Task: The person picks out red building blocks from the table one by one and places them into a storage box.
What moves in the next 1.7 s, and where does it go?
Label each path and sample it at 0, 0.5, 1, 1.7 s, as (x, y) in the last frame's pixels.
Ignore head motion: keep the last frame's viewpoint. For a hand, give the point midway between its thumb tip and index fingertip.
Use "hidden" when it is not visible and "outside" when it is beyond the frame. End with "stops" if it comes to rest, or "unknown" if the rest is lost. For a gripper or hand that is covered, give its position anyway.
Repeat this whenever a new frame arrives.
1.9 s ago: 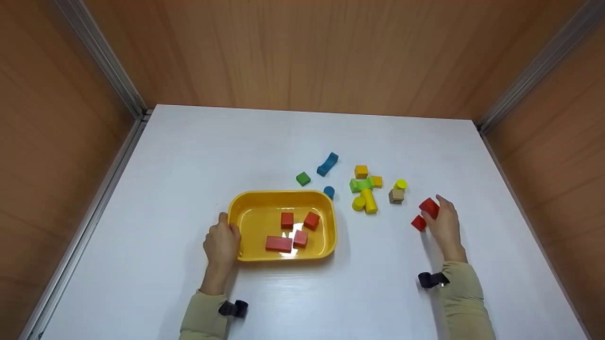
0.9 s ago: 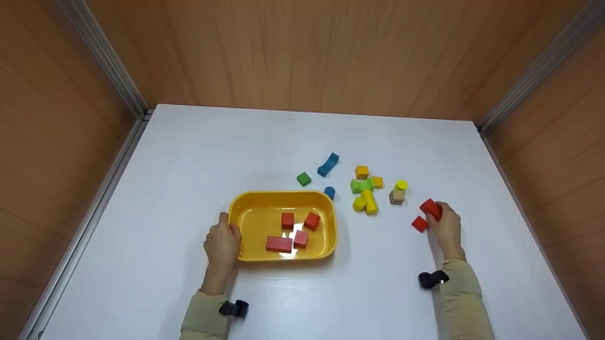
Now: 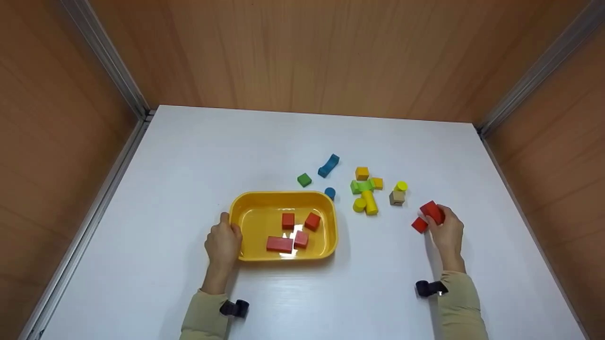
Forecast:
long red rectangular block: (432, 212) (419, 210) (403, 209) (372, 209)
right hand: (429, 212) (416, 210) (399, 208) (366, 208)

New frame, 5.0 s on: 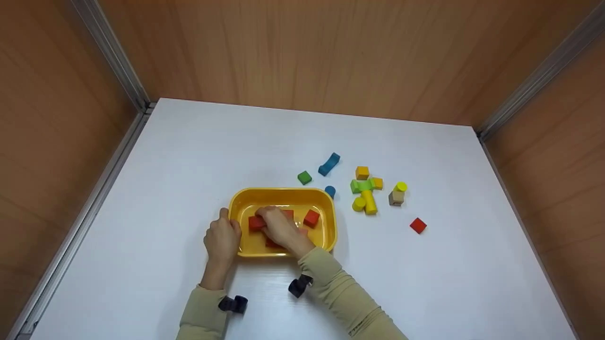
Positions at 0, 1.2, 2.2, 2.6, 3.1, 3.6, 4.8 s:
right hand: (256, 221) (259, 219) (320, 210) (347, 209) (375, 212) (399, 214) (409, 223)

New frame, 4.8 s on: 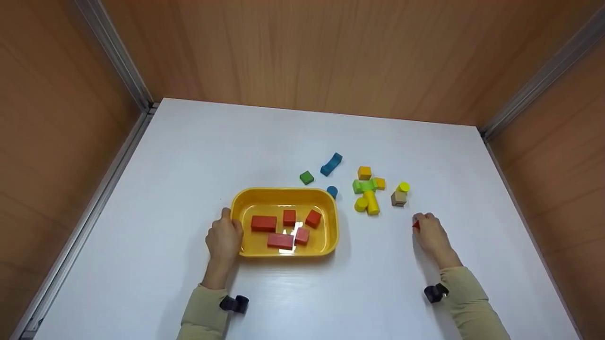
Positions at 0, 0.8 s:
small red cube block: (418, 226) (401, 227)
right hand: (411, 223) (392, 225)

